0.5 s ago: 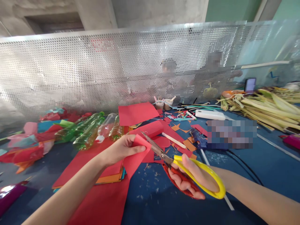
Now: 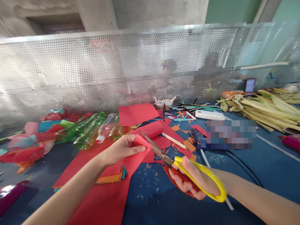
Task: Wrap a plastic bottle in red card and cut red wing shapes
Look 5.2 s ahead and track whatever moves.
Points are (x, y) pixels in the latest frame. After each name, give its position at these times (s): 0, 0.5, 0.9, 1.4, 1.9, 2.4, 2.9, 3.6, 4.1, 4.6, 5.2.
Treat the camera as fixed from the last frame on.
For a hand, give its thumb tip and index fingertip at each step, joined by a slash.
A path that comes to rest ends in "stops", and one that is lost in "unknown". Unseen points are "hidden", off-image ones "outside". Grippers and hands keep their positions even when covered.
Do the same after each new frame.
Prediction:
scissors with yellow and red handles: (176, 166) (174, 166) (175, 167) (174, 167) (173, 166) (175, 139) stops
small red card piece: (137, 157) (137, 157) (137, 157) (141, 160) (141, 160) (149, 162) (154, 164) (166, 143) (158, 147) (156, 155) (173, 165)
left hand: (147, 149)/(148, 151) (147, 148)/(149, 150) (148, 148)/(148, 151) (151, 154)/(153, 155) (153, 154)/(155, 153) (161, 155)/(159, 152) (164, 155)/(159, 147) (158, 145)/(160, 148) (144, 135)/(160, 137) (156, 142)/(160, 139) (162, 160)/(166, 160)
right hand: (172, 154)/(175, 181) (170, 159)/(179, 182) (176, 159)/(181, 184) (183, 156)/(177, 186) (177, 156)/(176, 183) (171, 143)/(175, 144) (175, 140)/(173, 135) (173, 136)/(175, 136) (172, 155)/(166, 158) (162, 161)/(166, 156) (177, 157)/(176, 158)

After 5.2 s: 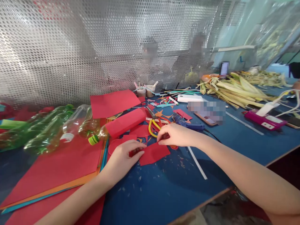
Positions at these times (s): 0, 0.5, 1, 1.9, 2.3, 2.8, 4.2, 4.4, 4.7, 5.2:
scissors with yellow and red handles: (156, 124) (156, 124) (156, 124) (157, 123) (157, 122) (158, 140) (157, 142) stops
small red card piece: (154, 153) (154, 153) (154, 153) (143, 142) (137, 137) (110, 123) (118, 131) stops
left hand: (143, 150)/(147, 149) (142, 152)/(149, 149) (139, 156)/(151, 150) (141, 140)/(139, 139) (134, 136)/(134, 132) (108, 120)/(109, 120) (121, 128)/(122, 126) (120, 128)/(122, 126) (120, 128)/(121, 126) (121, 129)/(123, 128)
right hand: (158, 145)/(158, 145) (160, 144)/(156, 147) (157, 145)/(158, 147) (156, 124)/(164, 124) (157, 126)/(162, 127) (155, 143)/(155, 154) (145, 151)/(158, 150) (144, 149)/(160, 149) (144, 150)/(162, 149) (143, 154)/(160, 149)

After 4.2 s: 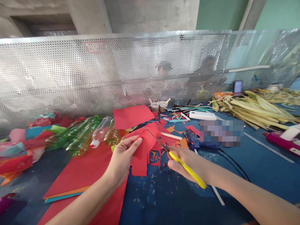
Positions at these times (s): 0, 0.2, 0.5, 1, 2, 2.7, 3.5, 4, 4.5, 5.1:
scissors with yellow and red handles: (172, 155) (172, 155) (171, 154) (172, 156) (172, 146) (174, 142) (177, 138) (177, 145) (172, 158) (170, 161)
small red card piece: (143, 141) (143, 141) (142, 142) (143, 142) (150, 152) (163, 176) stops
small red card piece: (139, 164) (139, 164) (139, 164) (139, 164) (139, 164) (139, 164) (143, 156) (141, 149) (135, 144) (137, 148)
left hand: (143, 139)/(143, 137) (144, 139)/(143, 138) (144, 139)/(143, 137) (144, 140)/(144, 139) (152, 146)/(152, 147) (143, 147)/(141, 150) (144, 146)/(141, 138) (143, 140)/(139, 137) (136, 133)/(133, 131) (140, 138)/(135, 136)
right hand: (163, 162)/(173, 164) (162, 160)/(175, 163) (162, 161)/(177, 163) (161, 164)/(175, 163) (162, 152)/(174, 155) unknown

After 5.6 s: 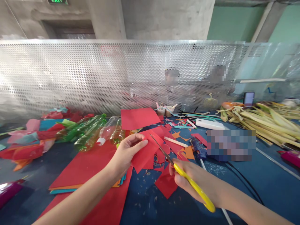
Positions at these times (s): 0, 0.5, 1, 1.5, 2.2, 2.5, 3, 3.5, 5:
scissors with yellow and red handles: (176, 167) (176, 167) (176, 167) (176, 167) (176, 168) (175, 168) (175, 167) (178, 149) (186, 141)
small red card piece: (145, 151) (146, 151) (146, 151) (145, 151) (145, 152) (145, 152) (147, 155) (148, 154) (165, 146)
left hand: (149, 140)/(144, 140) (150, 141)/(145, 137) (150, 141)/(144, 140) (150, 140)/(143, 141) (149, 140)/(144, 140) (150, 141)/(145, 141) (152, 145)/(147, 144) (152, 141)/(147, 144) (162, 158)/(157, 156)
right hand: (172, 175)/(175, 179) (172, 173)/(174, 177) (173, 174)/(176, 179) (171, 176)/(183, 179) (173, 176)/(184, 177) (172, 179)/(181, 179) (170, 177)/(180, 176) (175, 151)/(177, 151) (171, 154)/(174, 153)

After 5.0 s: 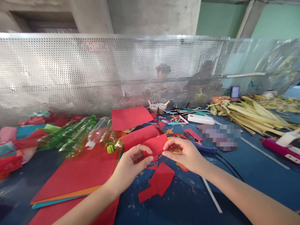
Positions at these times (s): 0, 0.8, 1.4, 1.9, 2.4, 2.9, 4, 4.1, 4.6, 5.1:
small red card piece: (155, 146) (155, 143) (153, 148) (156, 152) (158, 156) (158, 159) stops
left hand: (153, 157)/(149, 156) (149, 151)/(146, 149) (147, 157)/(153, 156) (153, 163)/(157, 163) (154, 164)/(157, 166) stops
right hand: (162, 153)/(165, 152) (165, 148)/(163, 148) (161, 153)/(162, 152) (160, 160)/(162, 158) (164, 160)/(161, 157) (163, 164)/(161, 165) (163, 162)/(163, 164) (163, 162)/(163, 163) (166, 159)/(164, 162) (164, 161)/(163, 164)

